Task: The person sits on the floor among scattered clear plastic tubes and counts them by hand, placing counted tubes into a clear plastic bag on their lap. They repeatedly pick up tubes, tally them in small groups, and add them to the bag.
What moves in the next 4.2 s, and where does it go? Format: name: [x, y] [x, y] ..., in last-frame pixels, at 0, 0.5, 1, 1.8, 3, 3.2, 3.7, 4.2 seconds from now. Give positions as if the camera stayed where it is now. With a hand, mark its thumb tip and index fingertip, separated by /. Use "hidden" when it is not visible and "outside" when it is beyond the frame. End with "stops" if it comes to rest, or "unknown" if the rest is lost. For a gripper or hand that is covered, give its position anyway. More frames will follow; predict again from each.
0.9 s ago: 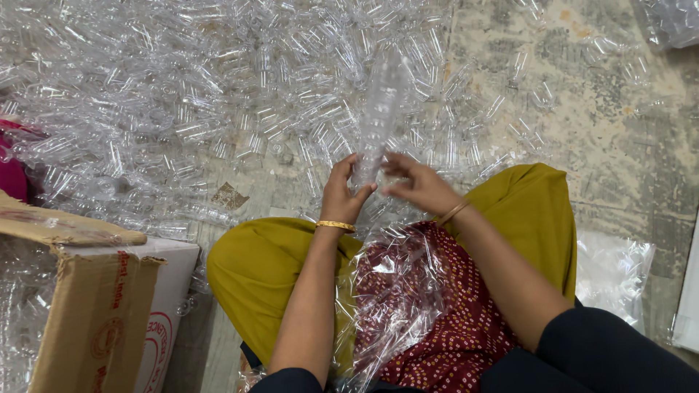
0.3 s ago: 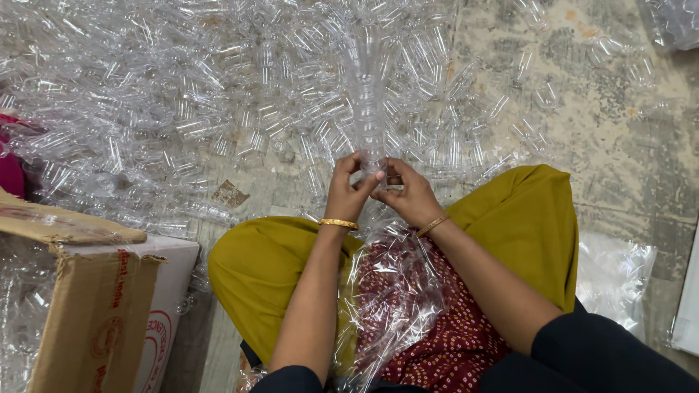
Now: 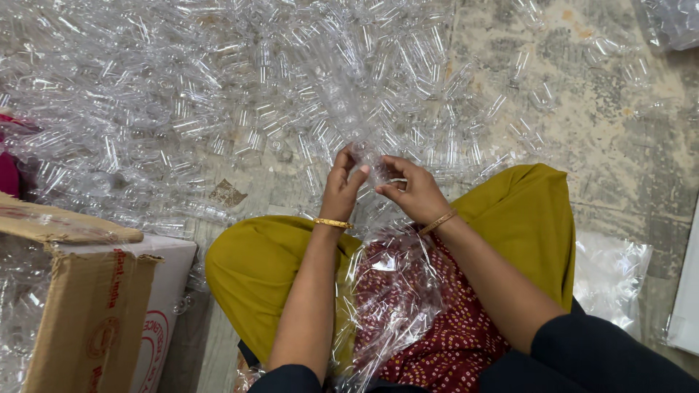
long clear plastic packet of tubes: [345, 116] [353, 117] [340, 132] [337, 143] [407, 135] [398, 136] [364, 124] [371, 125]
left hand: [369, 169]/[359, 145] [363, 163]/[358, 146] [353, 158]/[342, 135] [350, 158]/[333, 141] [380, 192]/[369, 155] [384, 191]/[368, 156] [386, 186]/[355, 154] [390, 187]/[359, 154]
right hand: [378, 190]/[382, 159] [379, 195]/[382, 166] [375, 203]/[376, 174] [382, 203]/[379, 156] [419, 150]/[463, 96] [398, 183]/[408, 151] [381, 200]/[382, 192] [386, 197]/[383, 196]

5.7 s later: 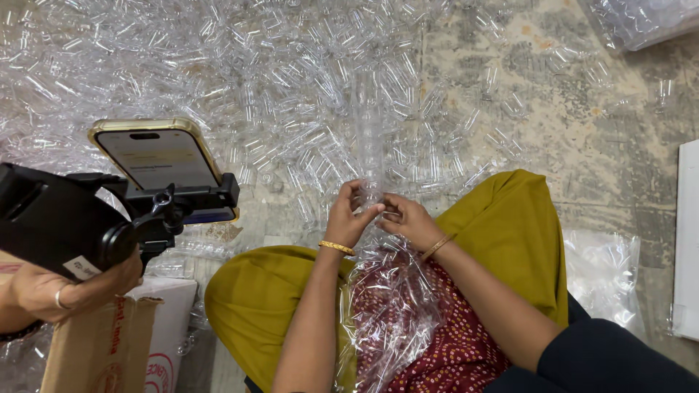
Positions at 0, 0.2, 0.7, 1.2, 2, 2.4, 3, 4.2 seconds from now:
long clear plastic packet of tubes: [370, 147] [364, 147] [401, 159] [411, 151] [363, 198] [362, 174] [358, 158] [360, 145]
left hand: [381, 207]/[365, 183] [380, 205]/[361, 182] [384, 218]/[370, 181] [383, 221]/[375, 179] [342, 201]/[322, 166] [381, 215]/[366, 177] [372, 203]/[361, 178] [379, 205]/[368, 181]
right hand: [379, 223]/[378, 197] [380, 223]/[381, 193] [392, 179]/[395, 156] [397, 172]/[411, 143] [408, 218]/[395, 191] [383, 221]/[385, 182] [391, 212]/[385, 206] [378, 210]/[378, 178]

